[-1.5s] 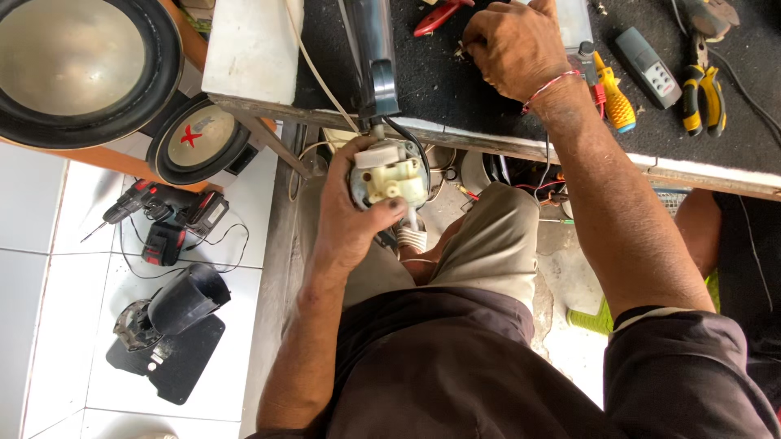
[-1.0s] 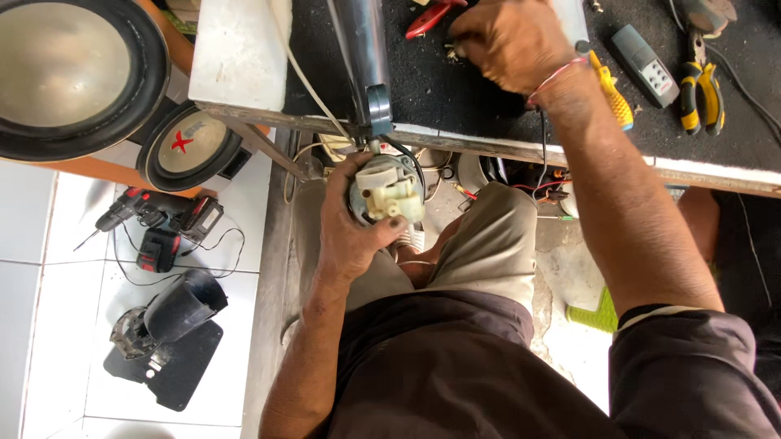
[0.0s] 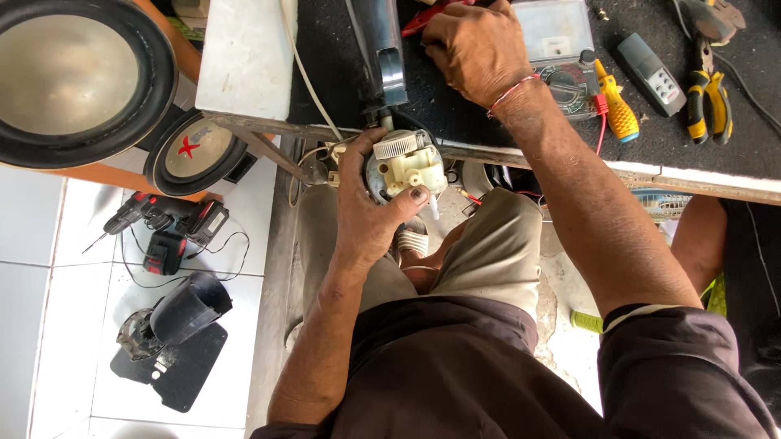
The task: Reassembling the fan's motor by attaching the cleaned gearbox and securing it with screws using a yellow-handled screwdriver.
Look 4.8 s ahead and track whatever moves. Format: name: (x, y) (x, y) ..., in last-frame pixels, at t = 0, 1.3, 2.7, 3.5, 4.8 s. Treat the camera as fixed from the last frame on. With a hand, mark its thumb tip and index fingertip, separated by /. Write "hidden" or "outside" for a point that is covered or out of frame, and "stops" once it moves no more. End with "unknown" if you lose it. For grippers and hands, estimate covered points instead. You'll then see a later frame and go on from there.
yellow-handled screwdriver: (617, 107) (617, 107) (617, 107) (617, 107) (593, 247)
left hand: (418, 193)/(386, 133) (426, 194)/(392, 137) (423, 199)/(392, 135) (409, 208)/(390, 139) (413, 205)/(390, 139)
right hand: (429, 48)/(431, 43) (459, 228)/(451, 217) (435, 209)/(434, 211) (437, 216)/(432, 209) (604, 268)/(629, 236)

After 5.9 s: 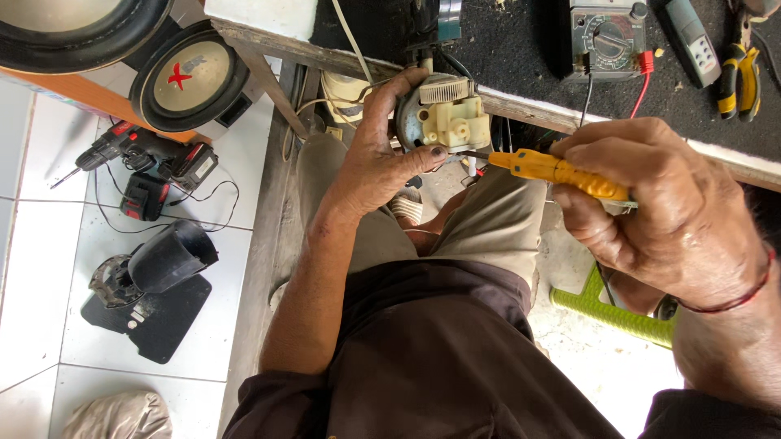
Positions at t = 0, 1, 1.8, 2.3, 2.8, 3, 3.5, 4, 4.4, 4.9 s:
yellow-handled screwdriver: (561, 172) (522, 158) (500, 168) (498, 161) (501, 174) (486, 166) (485, 169) (488, 170) (482, 163) (495, 173)
right hand: (565, 196)/(580, 159) (530, 192)/(514, 151) (572, 197)/(508, 176) (489, 192)/(525, 147) (569, 207)/(488, 177) (521, 194)/(513, 154) (495, 205)/(527, 165) (505, 206)/(515, 164) (523, 200)/(515, 167) (486, 202)/(551, 174)

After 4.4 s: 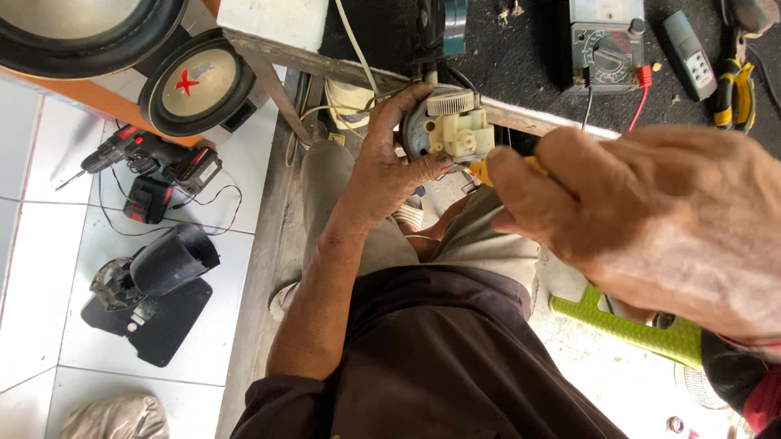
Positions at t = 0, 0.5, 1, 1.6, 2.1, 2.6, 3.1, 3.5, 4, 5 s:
yellow-handled screwdriver: (486, 172) (498, 181) (496, 176) (498, 177) (506, 189) (742, 61) (674, 81) stops
small black capacitor with wires: hidden hidden hidden hidden hidden (438, 192) (438, 192) (429, 197) (492, 246) (536, 224)
left hand: (449, 163)/(425, 95) (448, 160)/(425, 94) (448, 161)/(426, 95) (449, 162)/(426, 97) (449, 163)/(427, 97) (448, 168)/(431, 99) (451, 165)/(431, 98) (451, 164)/(430, 98) (446, 166)/(425, 96) (467, 166)/(433, 94)
right hand: (525, 208)/(517, 176) (489, 210)/(552, 183) (544, 197)/(506, 167) (562, 218)/(513, 182) (498, 239)/(563, 201) (751, 96)/(763, 63) (563, 195)/(557, 175) (410, 202)/(426, 165) (484, 226)/(471, 214) (527, 214)/(513, 198)

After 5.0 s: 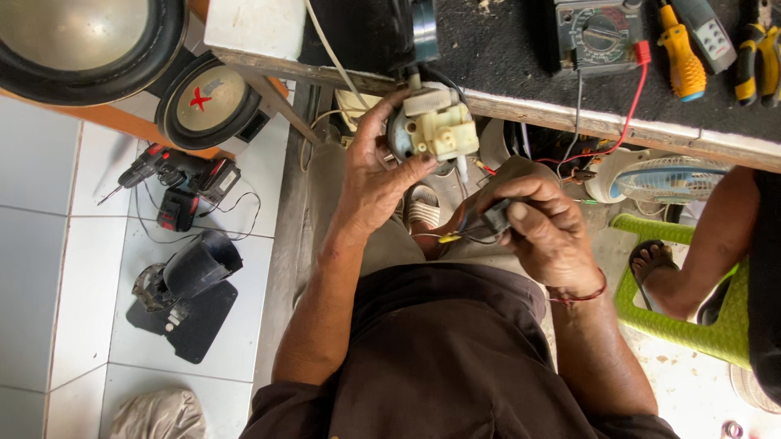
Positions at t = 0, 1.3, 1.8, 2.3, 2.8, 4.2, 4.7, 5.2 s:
fan motor with cream gearbox: (437, 127) (533, 32) (524, 35) (537, 31) (533, 26) (506, 33) (495, 38) (492, 39)
small black capacitor with wires: (491, 219) (567, 131) (583, 132) (593, 111) (622, 103) (578, 107) (558, 108) (563, 110)
left hand: (444, 162)/(407, 92) (528, 82)/outside (517, 87)/outside (531, 85)/(483, 25) (510, 125)/(551, 78) (486, 109)/(534, 95) (485, 108)/(524, 97) (481, 110)/(519, 98)
right hand: (509, 208)/(497, 192) (562, 130)/(580, 57) (561, 145)/(557, 126) (554, 147)/(564, 111) (580, 135)/(555, 98) unknown

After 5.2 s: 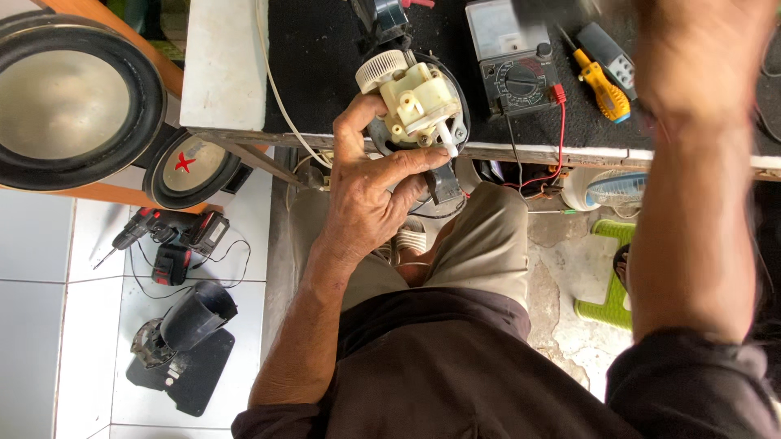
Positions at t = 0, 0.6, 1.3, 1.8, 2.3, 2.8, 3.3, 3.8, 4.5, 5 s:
small black capacitor with wires: (443, 183) (444, 172) (436, 176) (447, 172) (438, 177) (435, 183) (432, 183) (437, 180) (475, 182) (445, 174)
red-handled paintbrush: (586, 7) (594, 205) (589, 188) (573, 251) (527, 272) (614, 197) (567, 225) (472, 39) (468, 14) (468, 14)
left hand: (418, 163)/(443, 154) (428, 168)/(438, 153) (421, 159)/(435, 147) (423, 160)/(444, 146) (418, 158)/(438, 148) (413, 158)/(435, 150) (423, 161)/(431, 149) (421, 160)/(436, 150) (433, 184)/(452, 147) (449, 203)/(448, 142)
right hand: (675, 21)/outside (508, 215)/(509, 189) (571, 182)/(563, 165) (554, 256)/(563, 228) (489, 270)/(488, 258) (597, 186)/(607, 189) (500, 234)/(493, 210) (459, 9)/outside (475, 196)/(492, 181) (478, 197)/(475, 176)

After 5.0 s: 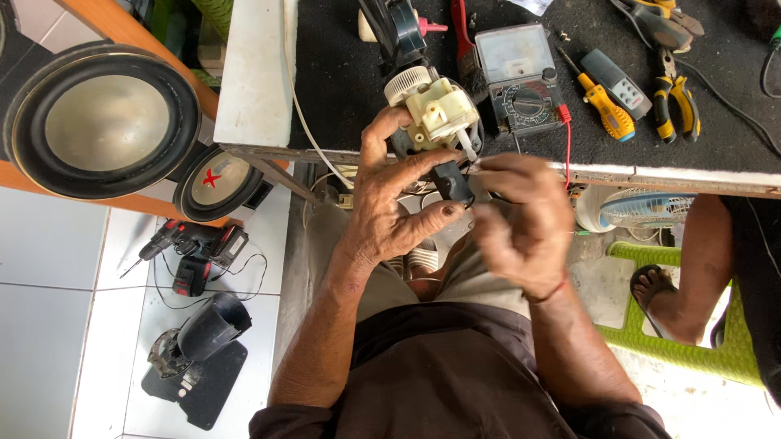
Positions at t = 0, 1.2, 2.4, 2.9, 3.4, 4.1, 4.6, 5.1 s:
fan motor with cream gearbox: (436, 113) (458, 109) (461, 109) (459, 110) (455, 114) (443, 123) (449, 117) (443, 120)
yellow-handled screwdriver: (604, 105) (604, 105) (604, 105) (604, 105) (604, 105) (604, 105) (604, 105) (589, 87)
small black capacitor with wires: (451, 182) (370, 175) (390, 158) (383, 144) (416, 139) hidden hidden hidden
left hand: (455, 207)/(455, 153) (396, 189)/(382, 159) (409, 192)/(387, 128) (393, 174)/(364, 132) (426, 161)/(421, 105) (419, 156)/(415, 113) (416, 153)/(420, 101) (406, 160)/(412, 106)
right hand: (483, 203)/(480, 184) (479, 126)/(471, 105) (478, 129)/(470, 108) (471, 137)/(468, 109) (445, 184)/(462, 114) (437, 173)/(437, 126) (494, 188)/(507, 145) (567, 121)/(558, 110)

